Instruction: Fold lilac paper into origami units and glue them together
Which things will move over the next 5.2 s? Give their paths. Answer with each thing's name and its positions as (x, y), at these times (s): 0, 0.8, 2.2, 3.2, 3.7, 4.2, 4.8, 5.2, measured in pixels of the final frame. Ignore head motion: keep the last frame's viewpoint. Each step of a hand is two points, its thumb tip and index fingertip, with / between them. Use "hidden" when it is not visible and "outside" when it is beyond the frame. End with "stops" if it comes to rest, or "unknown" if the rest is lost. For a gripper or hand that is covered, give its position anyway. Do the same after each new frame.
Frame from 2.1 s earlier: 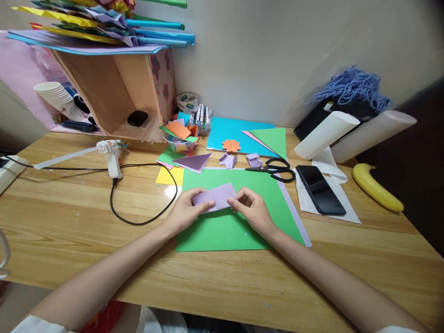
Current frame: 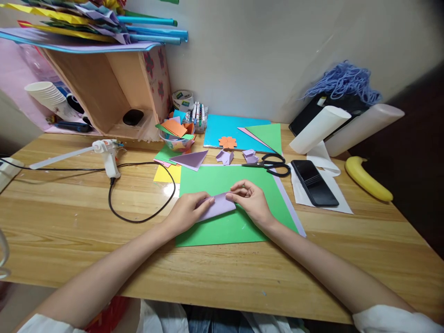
lilac paper sheet: (218, 205) (218, 207) (218, 197) (216, 195) (214, 195) (216, 207) (216, 196) (217, 195)
left hand: (214, 200)/(210, 211) (215, 202)/(207, 215) (213, 195)/(208, 208) (212, 193)/(205, 206) (210, 192)/(202, 205) (215, 200)/(204, 209) (225, 206)/(220, 212) (220, 200)/(217, 206)
right hand: (226, 196)/(233, 191) (226, 196)/(229, 189) (222, 200)/(220, 209) (228, 193)/(225, 201) (228, 192)/(223, 201) (221, 203)/(223, 205) (225, 197)/(228, 201) (226, 197)/(228, 202)

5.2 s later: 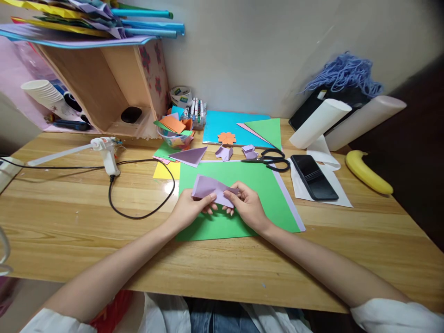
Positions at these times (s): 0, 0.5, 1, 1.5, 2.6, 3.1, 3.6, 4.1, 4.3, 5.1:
lilac paper sheet: (216, 191) (217, 189) (217, 188) (215, 193) (225, 180) stops
left hand: (219, 195)/(217, 201) (215, 191)/(214, 202) (209, 184)/(212, 202) (216, 204)/(213, 203) (196, 184)/(195, 185) (198, 185)/(196, 186) (197, 181)/(198, 183) (198, 186)/(197, 187) (199, 183)/(197, 186) (198, 181)/(197, 184)
right hand: (225, 192)/(227, 197) (225, 190)/(228, 193) (227, 188)/(229, 191) (223, 195)/(224, 194) (227, 187)/(229, 185) stops

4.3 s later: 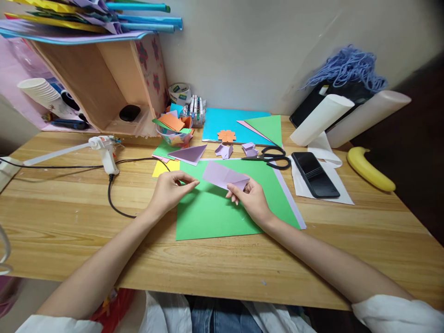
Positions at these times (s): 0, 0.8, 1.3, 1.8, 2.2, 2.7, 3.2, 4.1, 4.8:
lilac paper sheet: (225, 178) (225, 178) (215, 190) (217, 188) (221, 181) (219, 188) (216, 189) (215, 191) (213, 185)
left hand: (198, 182)/(197, 184) (198, 179)/(196, 182) (213, 202)/(209, 205) (207, 200)/(203, 202) (197, 182)/(194, 183) (203, 186)/(205, 178) (204, 188)/(209, 180) (206, 202)/(205, 204) (208, 192)/(202, 194)
right hand: (228, 184)/(230, 182) (228, 184)/(230, 182) (221, 198)/(222, 194) (221, 197)/(223, 192) (224, 191)/(226, 188) (221, 195)/(223, 191) (220, 196)/(222, 192) (226, 200)/(223, 201) (225, 195)/(230, 195)

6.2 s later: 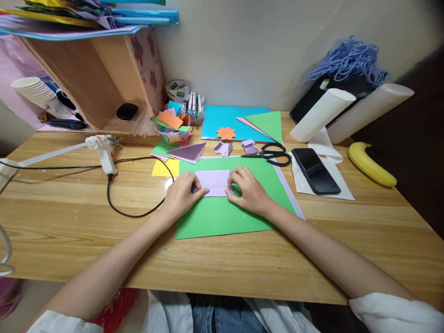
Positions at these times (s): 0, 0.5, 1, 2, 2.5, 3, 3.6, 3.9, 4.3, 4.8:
lilac paper sheet: (213, 183) (213, 183) (213, 184) (214, 184) (213, 183) (218, 188) (217, 198) (218, 198) (218, 198) (216, 200)
left hand: (208, 190)/(198, 190) (207, 190)/(200, 189) (208, 190)/(200, 190) (209, 195)/(203, 189) (201, 195)/(206, 189) (210, 188)/(210, 188) (208, 189)/(209, 182) (211, 195)/(211, 185) (206, 190)/(209, 182) (206, 193)/(214, 186)
right hand: (229, 189)/(229, 189) (225, 197)/(213, 197) (233, 193)/(229, 200) (237, 196)/(236, 201) (226, 199)/(223, 194) (233, 186)/(228, 181) (231, 177)/(226, 173) (228, 184)/(228, 182) (229, 184)/(227, 178) (227, 194)/(220, 193)

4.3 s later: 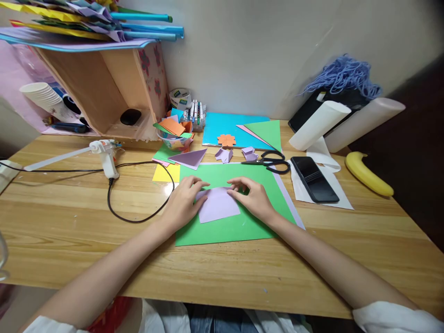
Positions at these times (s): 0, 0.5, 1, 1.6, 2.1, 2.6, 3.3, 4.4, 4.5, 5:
left hand: (207, 196)/(210, 188) (206, 199)/(214, 192) (206, 197)/(214, 189) (211, 200)/(216, 192) (218, 205)/(215, 194) (217, 205)/(216, 193) (214, 202)/(216, 192) (207, 195)/(203, 195) (207, 194)/(203, 195) (208, 197)/(213, 191)
right hand: (229, 191)/(227, 184) (227, 201)/(220, 199) (226, 207)/(217, 207) (226, 208)/(217, 208) (225, 208)/(221, 208) (223, 211)/(222, 204) (229, 202)/(242, 211) (223, 207)/(217, 203) stops

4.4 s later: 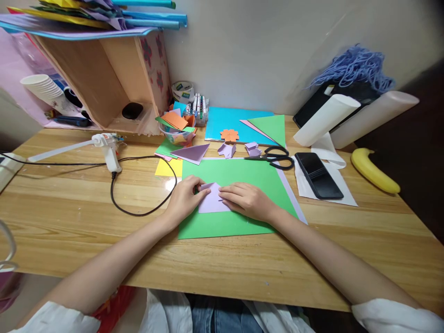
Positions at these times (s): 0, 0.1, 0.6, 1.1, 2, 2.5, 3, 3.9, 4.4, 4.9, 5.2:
left hand: (210, 189)/(206, 190) (209, 189)/(205, 190) (211, 191)/(216, 185) (214, 194)/(216, 187) (212, 198)/(215, 193) (220, 206)/(217, 191) (217, 206)/(211, 207) (212, 196)/(214, 187) (212, 198)/(213, 193) (208, 198)/(202, 205) (208, 198)/(199, 203)
right hand: (226, 201)/(220, 198) (227, 201)/(220, 198) (226, 200)/(220, 199) (225, 200)/(219, 199) (225, 199)/(221, 198) (224, 201)/(218, 196) (223, 201)/(219, 198) (223, 200)/(219, 198) (223, 200)/(219, 198) (222, 201)/(220, 201) (222, 204)/(224, 206)

